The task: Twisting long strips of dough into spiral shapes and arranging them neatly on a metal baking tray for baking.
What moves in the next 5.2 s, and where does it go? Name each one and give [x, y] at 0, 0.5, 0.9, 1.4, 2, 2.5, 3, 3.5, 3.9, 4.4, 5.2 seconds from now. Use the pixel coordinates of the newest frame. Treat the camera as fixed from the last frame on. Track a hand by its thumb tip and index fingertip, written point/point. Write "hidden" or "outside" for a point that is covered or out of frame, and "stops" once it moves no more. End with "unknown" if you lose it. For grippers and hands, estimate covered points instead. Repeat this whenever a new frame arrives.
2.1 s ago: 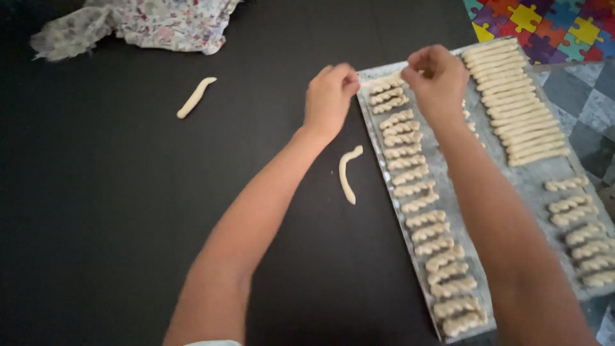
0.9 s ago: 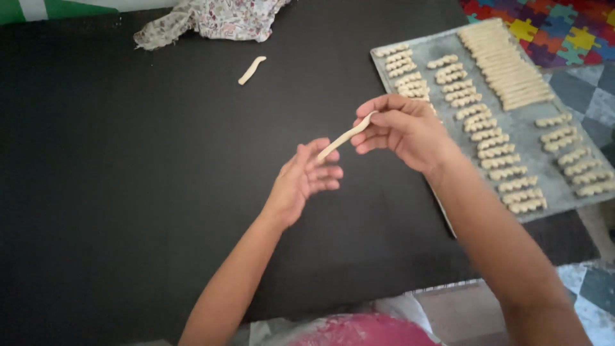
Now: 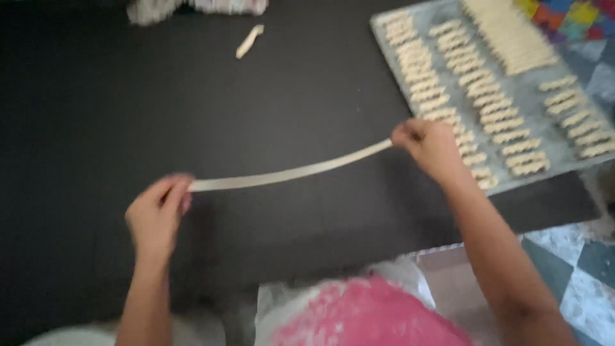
pale dough strip: [291, 174] [330, 171] [357, 152] [333, 160] [331, 206] [335, 155] [333, 161] [321, 187] [337, 157] [348, 167] [397, 137]
left hand: [187, 185]/[191, 184] [340, 152]/[337, 134] [370, 136]/[366, 131] [269, 153]/[277, 144] [286, 209]/[279, 169] [279, 143]/[287, 132] [311, 119]/[302, 93] [270, 190]/[277, 176] [334, 153]/[337, 152] [351, 164]/[347, 164] [375, 137]/[375, 131]
right hand: [394, 141]/[396, 137] [337, 139]/[338, 143] [361, 167]/[356, 154] [394, 171]/[394, 162] [390, 213]/[390, 197] [388, 178]/[389, 165] [377, 183]/[374, 165] [371, 184]/[368, 168] [347, 158]/[346, 132] [363, 164]/[369, 146] [421, 127]/[424, 120]

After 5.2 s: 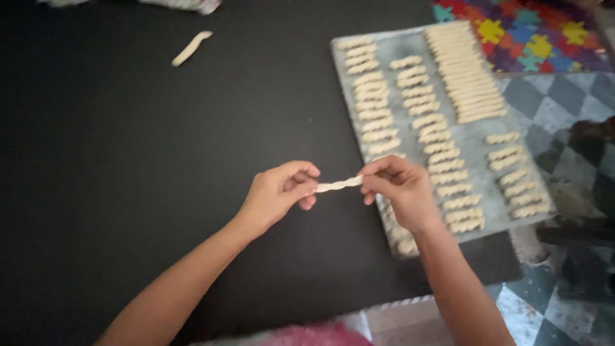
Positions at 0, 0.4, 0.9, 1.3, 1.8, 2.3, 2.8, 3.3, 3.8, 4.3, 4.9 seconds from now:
pale dough strip: [339, 185] [406, 56] [400, 52] stops
pale dough strip: [482, 116] [482, 116] [482, 116] [483, 115] [415, 130] [266, 230] [248, 240] [194, 226] [207, 255] [242, 212] [276, 197]
left hand: [316, 183]/[317, 176] [395, 54]/[384, 55] [375, 61]/[378, 54] [234, 235]/[246, 221] [245, 211]/[258, 195] [220, 234]/[230, 210] [205, 247]/[216, 236] [34, 257]/[38, 246] [190, 217]/[199, 206] [263, 186]/[255, 181] [205, 175]/[213, 167]
right hand: [365, 177]/[369, 170] [419, 52]/[425, 41] [460, 64]/[461, 54] [500, 119]/[504, 116] [441, 117]/[438, 108] [272, 221]/[274, 200] [286, 231]/[288, 217] [344, 191]/[345, 187] [255, 199]/[249, 185] [277, 206]/[280, 187] [338, 216]/[340, 207]

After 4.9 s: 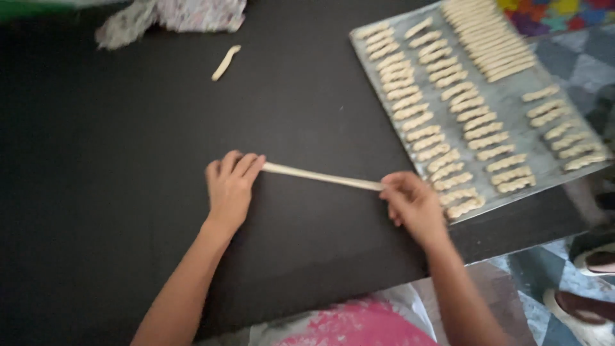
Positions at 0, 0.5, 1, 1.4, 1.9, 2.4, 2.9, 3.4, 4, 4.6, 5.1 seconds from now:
pale dough strip: [323, 177] [332, 201] [317, 187] [316, 173] [322, 204] [316, 196] [329, 190] [397, 194] [507, 96] [523, 102] [509, 101]
left hand: [255, 167]/[261, 159] [288, 185]/[276, 152] [255, 183]/[267, 171] [291, 125]/[280, 100] [263, 229]/[262, 207] [310, 197]/[313, 197] [333, 200]/[327, 199] [417, 200]/[424, 184] [507, 89]/[503, 87] [540, 89]/[538, 89] [514, 87]/[515, 81]
right hand: [383, 188]/[383, 179] [385, 216]/[379, 197] [379, 202]/[380, 186] [363, 190]/[355, 177] [382, 201]/[383, 179] [328, 202]/[321, 175] [346, 207]/[352, 192] [431, 187]/[427, 181] [534, 80]/[539, 72] [549, 93]/[554, 85] [528, 92]/[530, 78]

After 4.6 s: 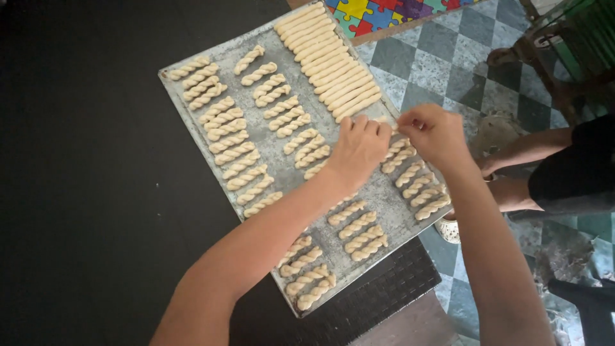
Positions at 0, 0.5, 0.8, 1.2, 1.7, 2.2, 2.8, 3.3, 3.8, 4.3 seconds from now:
metal baking tray: [310, 151] [310, 151] [310, 151] [310, 151] [312, 152] [310, 146] [310, 138] [319, 149] [314, 144] [314, 144]
pale dough strip: [386, 126] [373, 125] [384, 123] [378, 138] stops
left hand: [382, 134]/[380, 136] [358, 133]/[357, 128] [375, 132]/[373, 132] [331, 178]/[333, 163] [214, 280]/[208, 245] [258, 313]/[222, 279] [165, 228]/[152, 212] [228, 286]/[227, 265] [237, 147]/[239, 133] [245, 61]/[247, 52]
right hand: [399, 129]/[401, 120] [380, 127]/[379, 113] [393, 121]/[397, 111] [381, 97]/[388, 88] [386, 90]/[388, 98] [386, 95]/[387, 93] [389, 112]/[390, 102] [340, 36]/[333, 29] [275, 68]/[271, 59] [268, 62]/[265, 50]

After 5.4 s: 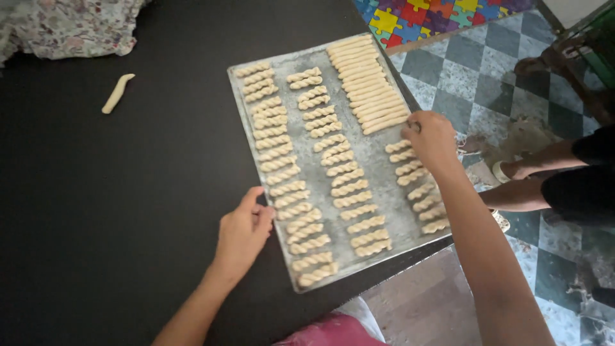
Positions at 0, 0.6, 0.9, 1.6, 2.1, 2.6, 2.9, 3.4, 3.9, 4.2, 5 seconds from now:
metal baking tray: [340, 154] [322, 160] stops
pale dough strip: [385, 125] [385, 125] [393, 126] [389, 124] [341, 129] [173, 218] [142, 223] [112, 256] [121, 250] [112, 233] [152, 203]
pale dough strip: [383, 119] [383, 119] [391, 121] [389, 118] [348, 122] [189, 222] [165, 230] [201, 209] [203, 118] stops
left hand: [273, 211]/[264, 191] [238, 208]/[244, 184] [212, 214]/[217, 190] [194, 229]/[207, 209] [211, 201]/[218, 190] [181, 215]/[178, 194] [137, 229]/[136, 207] [81, 259]/[87, 247] [95, 263]/[94, 253] outside [28, 220]/[38, 219]
right hand: [408, 128]/[410, 121] [408, 121]/[413, 120] [414, 121]/[424, 121] [411, 108]/[414, 106] [356, 119]/[356, 112] [182, 225]/[188, 187] [163, 230]/[164, 214] [187, 200]/[189, 196] [145, 253]/[141, 238] [210, 193]/[210, 190] [257, 167]/[258, 162]

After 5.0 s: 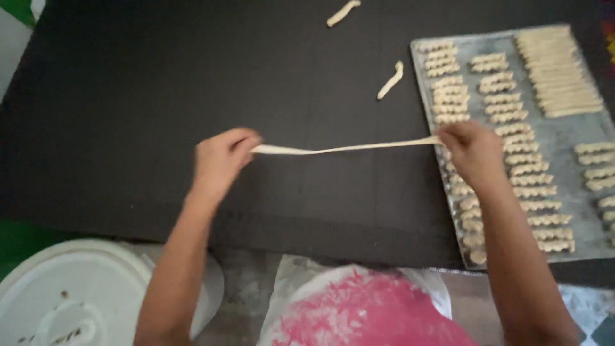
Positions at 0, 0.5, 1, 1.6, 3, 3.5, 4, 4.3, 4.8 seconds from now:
pale dough strip: [344, 148] [364, 151] [373, 135] [359, 154] hidden outside [446, 264] [416, 252] [371, 206]
left hand: [256, 139]/[258, 140] [373, 138]/[371, 130] [355, 130]/[361, 122] [350, 173]/[362, 149] [395, 165]/[403, 163] [612, 345]/outside [447, 285]/[467, 263] [413, 257]/[418, 246] [325, 185]/[327, 174]
right hand: [444, 134]/[442, 130] [377, 130]/[372, 127] [402, 208]/[397, 203] [416, 251]/[420, 251] [424, 226]/[425, 218] outside/[527, 313] [468, 266]/[458, 254] [428, 252]/[408, 245] [426, 216]/[422, 204]

